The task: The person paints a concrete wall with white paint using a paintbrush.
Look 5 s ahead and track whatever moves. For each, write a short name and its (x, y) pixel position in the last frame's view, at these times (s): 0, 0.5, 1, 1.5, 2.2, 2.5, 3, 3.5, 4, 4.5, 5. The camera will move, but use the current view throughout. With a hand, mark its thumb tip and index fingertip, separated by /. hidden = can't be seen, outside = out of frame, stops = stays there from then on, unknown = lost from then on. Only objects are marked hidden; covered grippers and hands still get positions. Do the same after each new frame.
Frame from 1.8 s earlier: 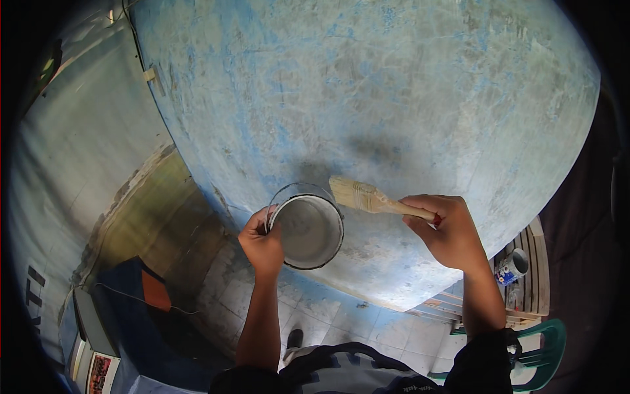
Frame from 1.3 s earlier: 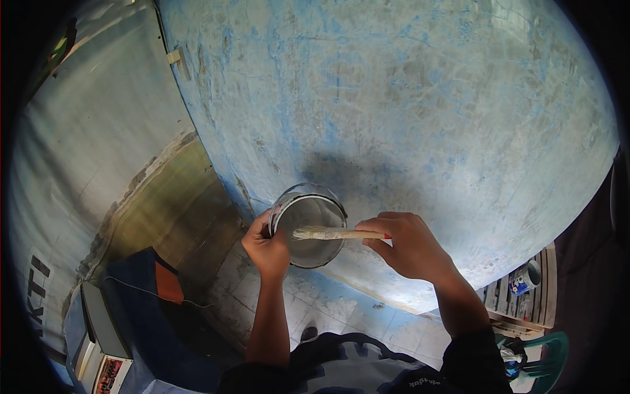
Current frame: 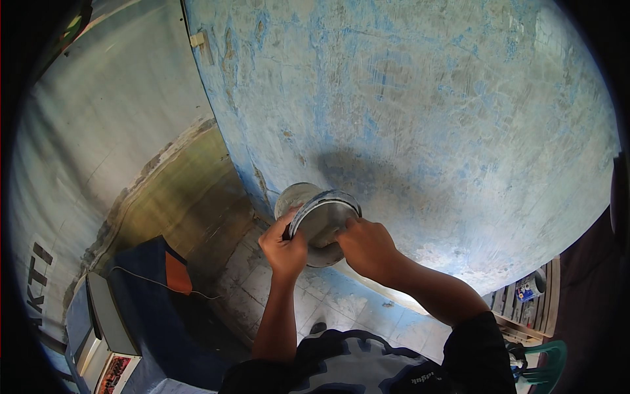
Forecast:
small white paint bucket: (315, 223) (325, 217) (393, 208) (500, 209) (580, 208) (589, 203) (584, 198) (578, 197) (574, 198) (565, 194) (567, 196)
wooden paintbrush with red tip: (337, 236) (362, 219) (433, 217) (538, 229) hidden hidden hidden hidden hidden (614, 187) (607, 190)
left hand: (294, 225)/(294, 209) (296, 213)/(296, 194) (366, 189)/(375, 168) (489, 177)/(503, 157) (585, 174)/(592, 166) (594, 167)/(601, 162) (587, 160)/(594, 154) (583, 157)/(588, 152) (580, 162)/(585, 158) (570, 155)/(577, 151) (572, 158)/(579, 153)
right hand: (353, 244)/(344, 240) (387, 228)/(380, 224) (450, 237)/(446, 227) (545, 255)/(545, 243) unknown

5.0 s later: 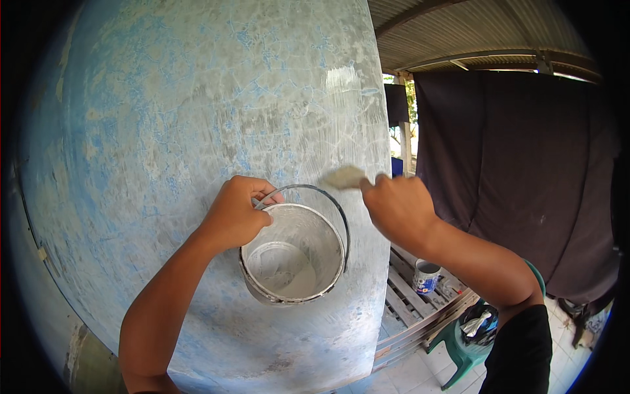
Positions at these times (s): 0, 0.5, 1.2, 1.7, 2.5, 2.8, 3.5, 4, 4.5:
small white paint bucket: (292, 253) (294, 251) (328, 226) (338, 221) (340, 218) (339, 217) (334, 221) (324, 225) (323, 227)
wooden paintbrush with red tip: (357, 180) (360, 218) (386, 138) (389, 142) (386, 100) (372, 55) (373, 56) (381, 132) (365, 139)
left hand: (268, 220)/(277, 204) (269, 219)/(279, 203) (304, 194)/(313, 175) (313, 189)/(323, 170) (316, 185)/(325, 169) (315, 185)/(325, 168) (308, 188)/(318, 170) (298, 192)/(308, 174) (296, 195)/(307, 176)
right hand: (377, 197)/(369, 185) (381, 217)/(379, 215) (407, 141)/(406, 142) (409, 148)/(406, 149) (404, 96)/(400, 93) (396, 66)/(394, 66) (395, 68)/(393, 67) (394, 121)/(392, 118) (392, 148)/(389, 147)

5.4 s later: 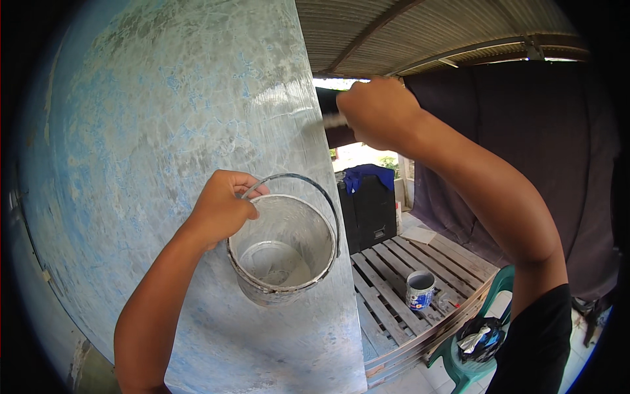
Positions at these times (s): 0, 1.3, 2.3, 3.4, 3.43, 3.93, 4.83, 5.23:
small white paint bucket: (282, 248) (286, 260) (283, 274) (269, 259) (266, 258) (253, 223) (237, 248) (222, 272)
wooden paintbrush with red tip: (338, 119) (355, 206) (351, 201) (316, 69) (316, 77) (311, 34) (301, 134) (261, 169)
left hand: (253, 216)/(265, 196) (258, 232)/(267, 213) (260, 247)/(268, 227) (243, 229)/(255, 209) (240, 226)/(251, 206) (225, 187)/(237, 167) (210, 213)/(219, 193) (191, 244)/(199, 222)
right hand: (358, 121)/(358, 121) (379, 220)/(378, 222) (376, 205)/(374, 207) (340, 79)/(342, 81) (339, 93)/(342, 95) (339, 58)/(338, 58) (320, 148)/(322, 151) (291, 178)/(297, 173)

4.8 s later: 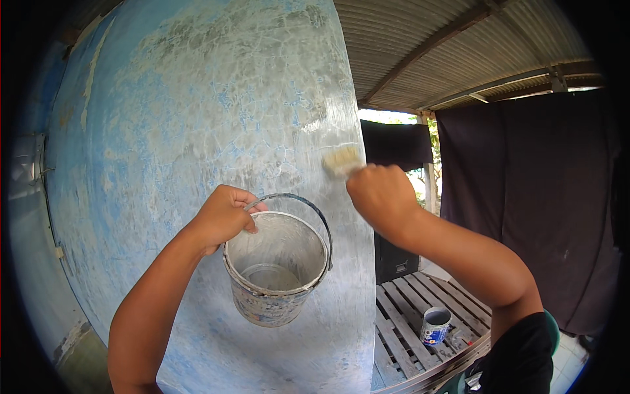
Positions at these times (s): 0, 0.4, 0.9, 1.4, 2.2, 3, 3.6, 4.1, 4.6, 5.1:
small white paint bucket: (275, 266) (256, 286) (201, 319) (197, 333) (201, 340) (223, 328) (235, 323) (251, 323) (246, 325) (243, 322)
wooden paintbrush with red tip: (348, 167) (312, 197) (222, 308) (204, 337) (215, 346) (249, 316) (262, 308) (269, 305) (266, 310) (257, 317)
left hand: (253, 229)/(265, 212) (231, 255)/(241, 236) (179, 292)/(185, 278) (171, 306)/(182, 293) (177, 312)/(190, 299) (195, 300)/(207, 289) (209, 292)/(224, 279) (224, 293)/(239, 280) (219, 293)/(235, 280) (221, 289)/(235, 279)
right hand: (365, 183)/(366, 186) (340, 208)/(345, 204) (251, 309)/(250, 298) (225, 332)/(223, 328) (233, 336)/(236, 337) (269, 317)/(275, 315) (286, 315)/(288, 308) (293, 318)/(295, 313) (291, 320)/(297, 315) (289, 334)/(272, 318)

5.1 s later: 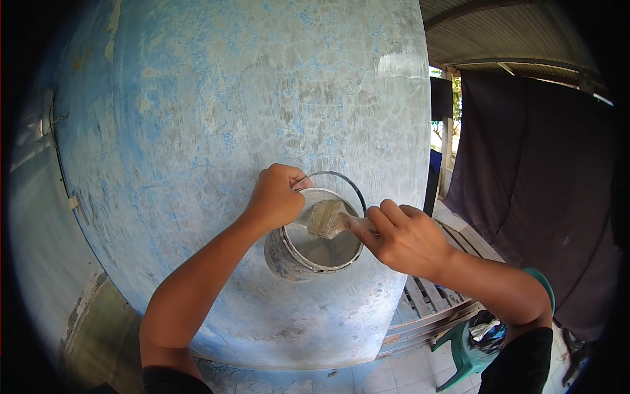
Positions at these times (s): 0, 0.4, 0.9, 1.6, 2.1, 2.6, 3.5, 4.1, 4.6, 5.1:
small white paint bucket: (314, 233) (311, 235) (309, 236) (311, 199) (315, 172) (293, 178) (288, 174) (286, 182) (278, 185) (308, 170)
wooden paintbrush with red tip: (344, 221) (342, 220) (340, 223) (361, 107) (358, 37) (358, 52) (357, 64) (357, 77) (358, 79) (364, 86)
left hand: (294, 198)/(308, 188) (291, 197)/(304, 192) (287, 203)/(300, 191) (287, 161)/(301, 149) (289, 137)/(300, 122) (273, 141)/(287, 127) (271, 138)/(287, 125) (272, 148)/(263, 144) (270, 150)/(269, 149) (284, 142)/(289, 132)
right hand: (376, 235)/(360, 219) (372, 243)/(373, 235) (374, 237)/(362, 221) (394, 118)/(394, 120) (366, 52)/(367, 49) (373, 69)/(371, 67) (362, 64)/(361, 57) (360, 74)/(362, 73) (366, 73)/(366, 77) (367, 82)/(367, 81)

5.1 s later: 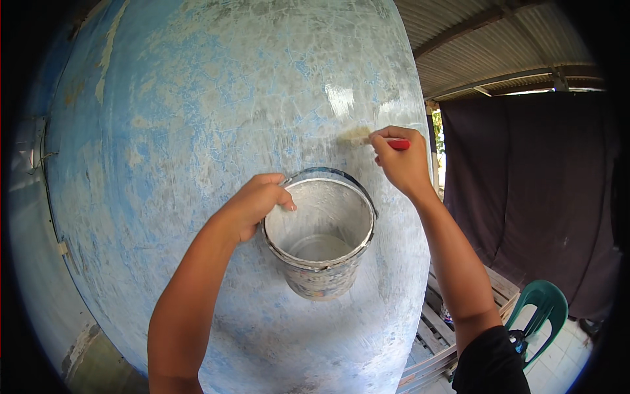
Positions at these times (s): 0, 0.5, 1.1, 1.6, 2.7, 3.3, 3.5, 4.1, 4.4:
small white paint bucket: (319, 234) (312, 241) (301, 245) (306, 244) (320, 243) (291, 252) (276, 255) (255, 262) (252, 264)
wooden paintbrush with red tip: (370, 139) (375, 147) (382, 143) (392, 135) (400, 129) (384, 187) (353, 128) (330, 122) (344, 208)
left hand: (291, 206)/(294, 194) (284, 211)/(285, 203) (270, 216)/(274, 207) (275, 213)/(278, 205) (289, 212)/(290, 204) (263, 220)/(261, 213) (245, 225)/(242, 218) (227, 232)/(215, 228) (224, 236)/(214, 230)
right hand: (373, 134)/(372, 133) (382, 138)/(379, 146) (394, 135)/(387, 141) (400, 133)/(391, 138) (405, 134)/(400, 137) (390, 176)/(387, 182) (359, 132)/(352, 137) (340, 133)/(334, 133) (348, 199)/(341, 199)

